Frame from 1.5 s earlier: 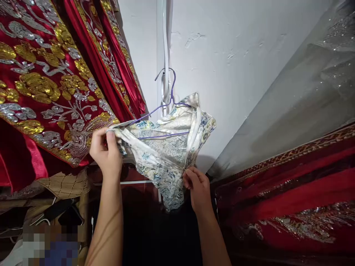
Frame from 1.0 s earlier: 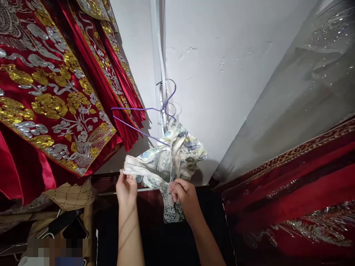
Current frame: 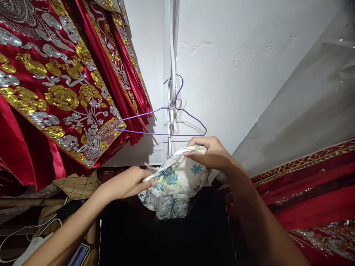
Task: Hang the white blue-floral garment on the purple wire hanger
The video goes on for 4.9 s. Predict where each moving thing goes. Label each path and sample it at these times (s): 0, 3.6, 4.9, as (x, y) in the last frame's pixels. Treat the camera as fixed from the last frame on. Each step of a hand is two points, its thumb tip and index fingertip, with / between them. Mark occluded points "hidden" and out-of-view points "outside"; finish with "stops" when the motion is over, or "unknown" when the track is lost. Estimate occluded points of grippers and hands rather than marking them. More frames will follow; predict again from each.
white blue-floral garment: (173, 183) (169, 164) (179, 154)
left hand: (157, 187)/(149, 191) (155, 169)/(153, 163) (171, 190)/(169, 197)
right hand: (188, 155)/(192, 154) (193, 178)/(181, 168) (167, 174)/(165, 182)

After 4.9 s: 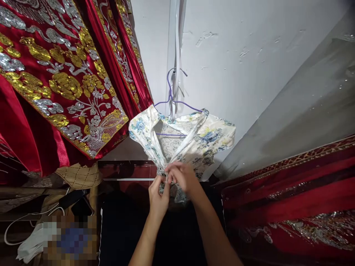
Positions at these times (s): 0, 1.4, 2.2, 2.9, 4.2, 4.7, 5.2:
white blue-floral garment: (180, 148) (161, 146) (179, 188) (167, 164) (170, 162) (183, 153) (178, 156)
purple wire hanger: (172, 115) (172, 115) (172, 115) (172, 115) (178, 114) (172, 104) (169, 105)
left hand: (171, 182)/(169, 188) (108, 131)/(113, 133) (179, 175)/(183, 173) (142, 164)/(137, 169) (140, 122)/(148, 114) (137, 111)/(137, 111) (144, 113)/(145, 114)
right hand: (168, 166)/(165, 173) (170, 152)/(169, 160) (188, 170)/(167, 166) (185, 131)/(180, 121) (204, 138)/(208, 116) (214, 116)/(212, 123) (224, 125)/(202, 128)

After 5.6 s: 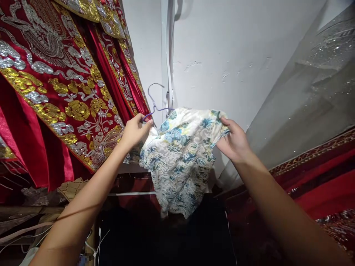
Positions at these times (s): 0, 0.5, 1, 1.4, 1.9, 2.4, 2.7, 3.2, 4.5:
white blue-floral garment: (180, 157) (150, 207) (166, 176) (174, 166) (164, 167) (169, 167) (168, 168) (165, 169) (173, 163)
purple wire hanger: (158, 115) (142, 159) (189, 134) (182, 122) (175, 130) stops
left hand: (153, 121)/(147, 125) (136, 124)/(143, 155) (128, 138)/(147, 141) (157, 181)/(157, 171) (162, 187)/(156, 179) (171, 197)/(166, 186) (172, 198)/(167, 187) (162, 196)/(155, 188) (181, 197)/(179, 196)
right hand: (217, 120)/(208, 120) (172, 174)/(170, 142) (193, 152)/(205, 124) (188, 139)/(200, 111) (184, 157)/(190, 130) (182, 185)/(183, 186) (179, 190)/(179, 183) (186, 187)/(184, 186) (183, 149)/(182, 151)

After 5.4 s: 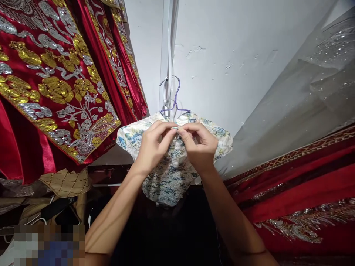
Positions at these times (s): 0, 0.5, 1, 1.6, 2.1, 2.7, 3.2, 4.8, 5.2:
white blue-floral garment: (173, 155) (168, 149) (164, 156) (165, 191) (172, 192) (162, 174) (169, 169) (163, 172) (179, 164)
purple wire hanger: (175, 111) (175, 111) (175, 111) (175, 111) (175, 111) (175, 111) (183, 125) (183, 126) (170, 117)
left hand: (176, 132)/(178, 128) (134, 104)/(135, 111) (115, 144)/(116, 140) (150, 166)/(154, 169) (162, 191)/(162, 196) (127, 169)/(127, 173) (128, 138)/(129, 140) (137, 126)/(150, 118) (135, 118)/(139, 115)
right hand: (182, 130)/(180, 132) (166, 157)/(164, 158) (162, 171)/(160, 173) (174, 180)/(168, 182) (176, 169)/(179, 168) (189, 146)/(185, 145) (195, 155)/(190, 154) (191, 163)/(188, 146) (217, 144)/(218, 145)

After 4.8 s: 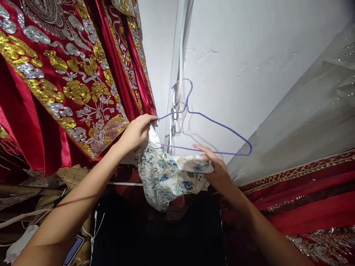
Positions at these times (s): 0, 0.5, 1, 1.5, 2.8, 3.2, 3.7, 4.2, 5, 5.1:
white blue-floral garment: (169, 174) (186, 167) (178, 161) (189, 161) (156, 150) (170, 160) (156, 158) (158, 156) (155, 157) (153, 156)
purple wire hanger: (191, 129) (178, 119) (175, 116) (193, 107) (172, 104) (174, 109) stops
left hand: (146, 127)/(158, 120) (145, 119)/(148, 116) (147, 117)/(146, 123) (164, 103)/(168, 103) unknown
right hand: (199, 167)/(196, 149) (227, 149)/(228, 150) unknown

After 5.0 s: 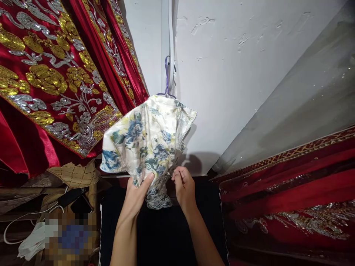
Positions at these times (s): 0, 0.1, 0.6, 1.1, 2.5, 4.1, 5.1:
white blue-floral garment: (151, 148) (150, 148) (150, 147) (168, 148) (164, 147) (172, 178) (161, 162)
left hand: (151, 172)/(147, 165) (148, 171)/(142, 164) (146, 170)/(141, 163) (165, 180)/(164, 173) (165, 160)/(168, 155) (160, 168)/(163, 170) (129, 149)/(129, 153)
right hand: (175, 172)/(173, 177) (173, 172)/(171, 176) (171, 172)/(168, 179) (169, 176)/(171, 187) (174, 110)/(178, 121) unknown

